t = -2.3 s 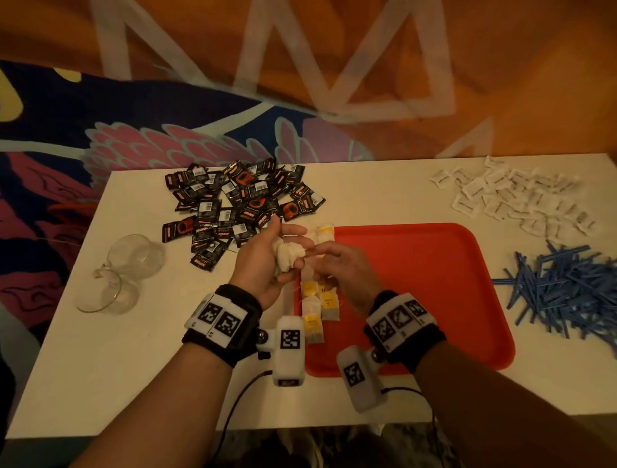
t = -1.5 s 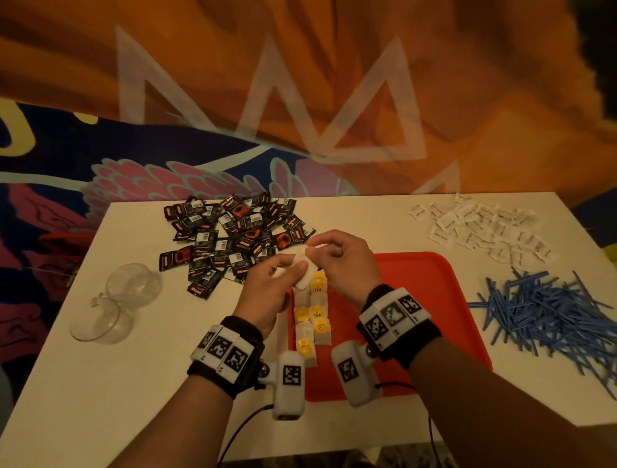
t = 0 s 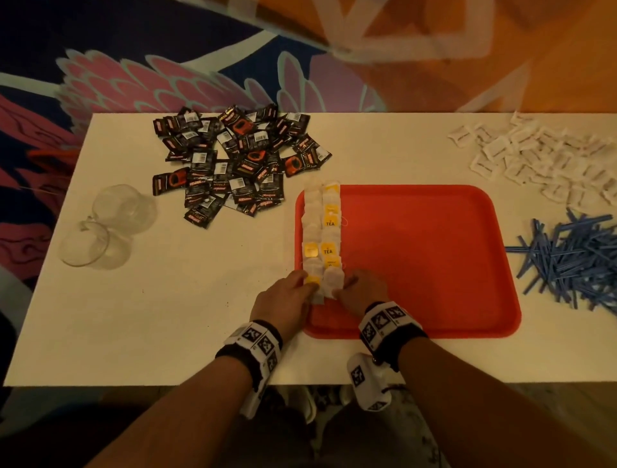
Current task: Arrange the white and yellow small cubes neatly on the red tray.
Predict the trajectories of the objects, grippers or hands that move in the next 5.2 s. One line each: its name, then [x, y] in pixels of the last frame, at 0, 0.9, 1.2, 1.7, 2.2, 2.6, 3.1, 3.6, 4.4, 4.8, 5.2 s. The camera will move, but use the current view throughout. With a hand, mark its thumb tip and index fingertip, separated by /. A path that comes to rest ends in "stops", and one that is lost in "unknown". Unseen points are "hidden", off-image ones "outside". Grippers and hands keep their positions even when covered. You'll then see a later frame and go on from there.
white tea bag: hidden hidden hidden [294, 270] [309, 238] [312, 232] [324, 270] [314, 308] stops
white tea bag: hidden hidden hidden hidden hidden hidden hidden hidden [278, 278] [303, 261] [326, 245]
left hand: [313, 296]/[317, 278] [299, 267]/[301, 274] [305, 237]/[320, 248] [294, 210]/[331, 234] [308, 227]/[312, 230] [313, 219]/[311, 220] [293, 227]/[297, 235] [256, 268]/[264, 270] [250, 221]/[299, 238] [284, 194]/[344, 220] [334, 217]/[347, 227]
right hand: [334, 291]/[343, 289] [352, 275]/[365, 270] [323, 257]/[329, 254] [304, 254]/[305, 251] [316, 233]/[314, 227] [309, 239]/[315, 229] [328, 266]/[333, 263] [333, 305]/[325, 300] [310, 266]/[308, 264] [316, 252]/[311, 251] [339, 224]/[336, 229]

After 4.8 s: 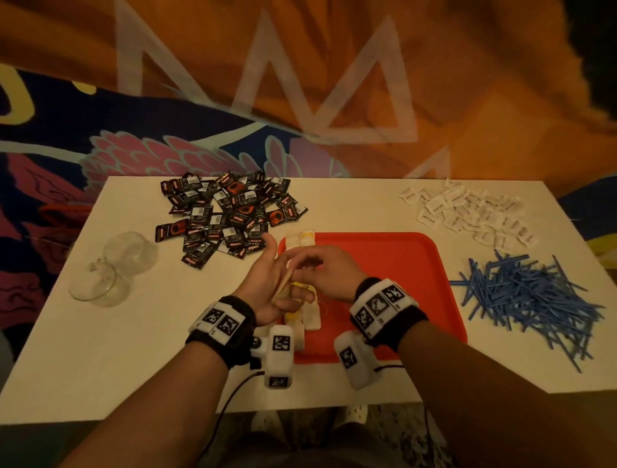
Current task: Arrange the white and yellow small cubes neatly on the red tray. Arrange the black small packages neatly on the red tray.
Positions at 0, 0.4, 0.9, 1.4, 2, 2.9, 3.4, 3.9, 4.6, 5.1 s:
white tea bag: [283, 283] [301, 270] [305, 267] [305, 303] [313, 332] stops
bunch of black packets: [227, 234] [227, 234] [227, 234] [227, 234] [227, 234] [230, 230] [219, 270] [222, 279] [216, 280] [229, 265]
left hand: [270, 232]/[315, 253] [306, 248]/[316, 257] [301, 260]/[302, 262] [286, 293]/[286, 295] [288, 355]/[291, 349] [255, 240]/[251, 220] [248, 283]/[241, 264] [213, 282]/[188, 272] [219, 286]/[210, 279] [232, 273]/[223, 262]
right hand: [294, 276]/[289, 273] [310, 254]/[308, 258] [312, 265]/[316, 263] [316, 309]/[316, 308] [326, 330]/[326, 332] [327, 302]/[330, 300] [271, 295]/[278, 294] [236, 288]/[239, 266] [221, 302]/[217, 289] [219, 264]/[217, 260]

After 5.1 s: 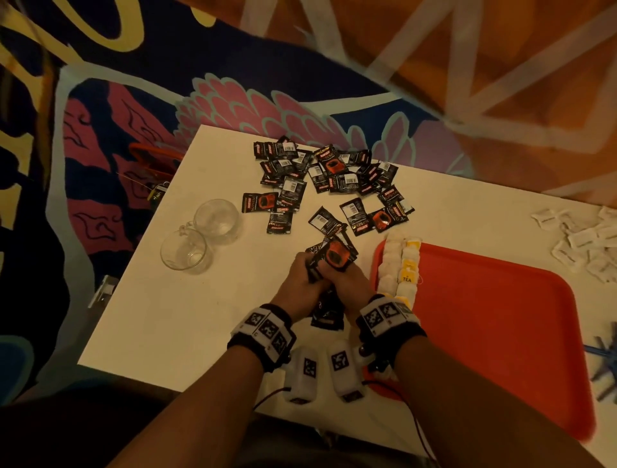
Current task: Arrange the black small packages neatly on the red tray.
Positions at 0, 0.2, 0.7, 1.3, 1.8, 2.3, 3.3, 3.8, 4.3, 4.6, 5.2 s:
bunch of black packets: [329, 268] [341, 262] [361, 265] [431, 288] [540, 315] [578, 342] [514, 330] [532, 327] [547, 324] [532, 321] [527, 328]
left hand: [330, 278]/[321, 261] [337, 270]/[318, 236] [358, 230]/[367, 237] [413, 260]/[404, 258] [498, 276]/[473, 274] [528, 293]/[506, 290] [464, 271]/[465, 276] [496, 263]/[471, 263] [503, 278]/[479, 258] [486, 285]/[489, 266] [484, 290]/[477, 266]
right hand: [316, 263]/[315, 258] [325, 249]/[323, 242] [343, 245]/[357, 234] [444, 258]/[444, 210] [532, 279]/[539, 264] [544, 290]/[557, 263] [527, 257]/[542, 249] [517, 311]/[495, 293] [494, 291]/[528, 280] [512, 277]/[510, 262] [531, 277]/[543, 245]

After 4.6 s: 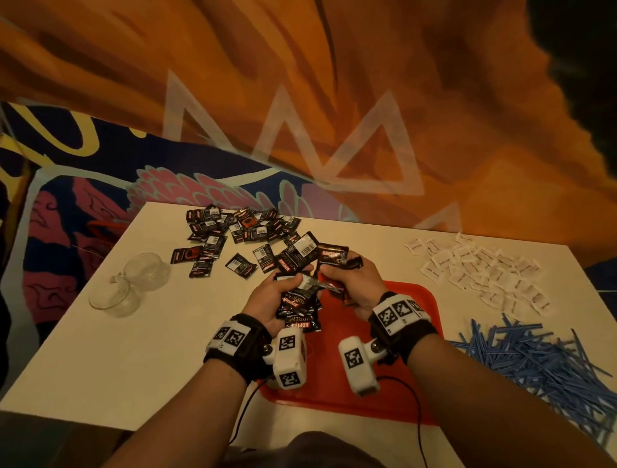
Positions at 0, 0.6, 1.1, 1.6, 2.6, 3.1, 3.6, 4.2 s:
bunch of black packets: [302, 289] [296, 292] [294, 302] [296, 298] [300, 302] [299, 300] [292, 300] [298, 296]
left hand: [303, 280]/[309, 268] [299, 282]/[302, 269] [297, 284]/[299, 271] [291, 266]/[309, 273] [302, 292]/[301, 279] [296, 280]/[299, 274] [283, 268]/[300, 280] [297, 273]/[300, 269]
right hand: [320, 272]/[324, 264] [333, 271]/[333, 248] [319, 262]/[312, 251] [312, 293]/[300, 275] [325, 269]/[336, 260] [311, 281]/[318, 276] [323, 301]/[304, 289] [298, 289]/[313, 277]

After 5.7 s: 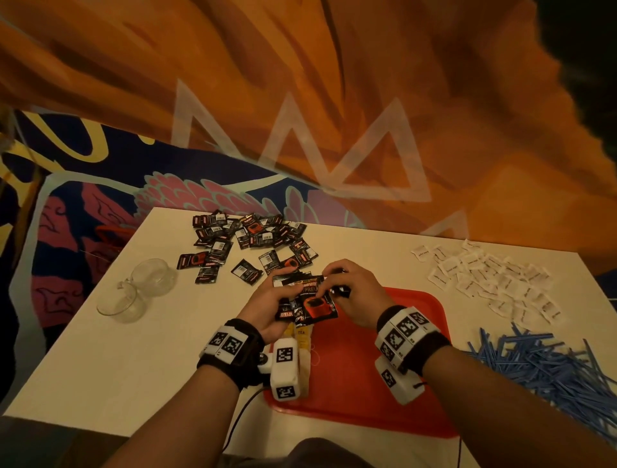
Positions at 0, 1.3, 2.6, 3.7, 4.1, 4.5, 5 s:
bunch of black packets: [306, 299] [311, 295] [322, 296] [315, 301] [314, 299] [321, 298] [353, 301]
left hand: [302, 290]/[299, 271] [306, 282]/[303, 274] [306, 296]/[316, 281] [304, 296]/[313, 286] [299, 282]/[315, 281] [312, 290]/[312, 282] [303, 280]/[301, 273]
right hand: [333, 294]/[317, 296] [320, 292]/[322, 284] [328, 285]/[329, 270] [338, 288]/[322, 284] [337, 297]/[317, 297] [327, 284]/[334, 274] [345, 298]/[337, 272]

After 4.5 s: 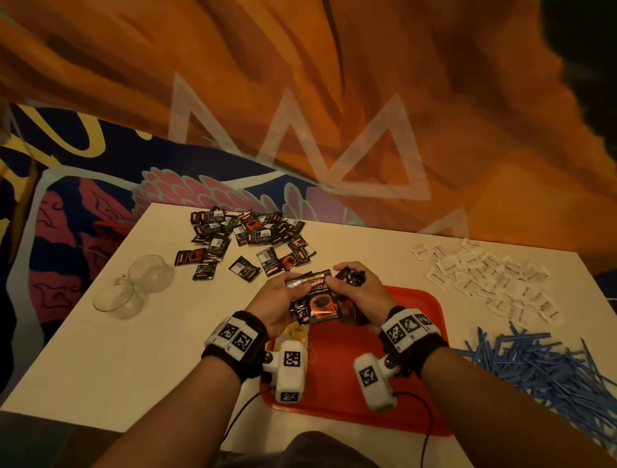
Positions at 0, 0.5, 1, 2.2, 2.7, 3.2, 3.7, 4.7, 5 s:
bunch of black packets: [318, 296] [350, 300] [347, 291] [326, 286] [330, 281] [332, 283] [337, 284] [320, 304] [287, 310]
single black packet: hidden hidden hidden hidden hidden hidden hidden [350, 310] [341, 292]
left hand: [309, 288]/[309, 280] [300, 278]/[298, 271] [339, 291]/[348, 286] [342, 289]/[345, 271] [339, 265]/[347, 259] [347, 267]/[353, 263] [355, 283]/[362, 274] [339, 287]/[336, 287] [297, 301]/[302, 301]
right hand: [324, 282]/[332, 272] [342, 296]/[334, 270] [337, 262]/[336, 262] [326, 317]/[313, 266] [310, 308]/[309, 255] [317, 309]/[312, 253] [328, 327]/[337, 228] [354, 317]/[357, 314] [348, 296]/[349, 295]

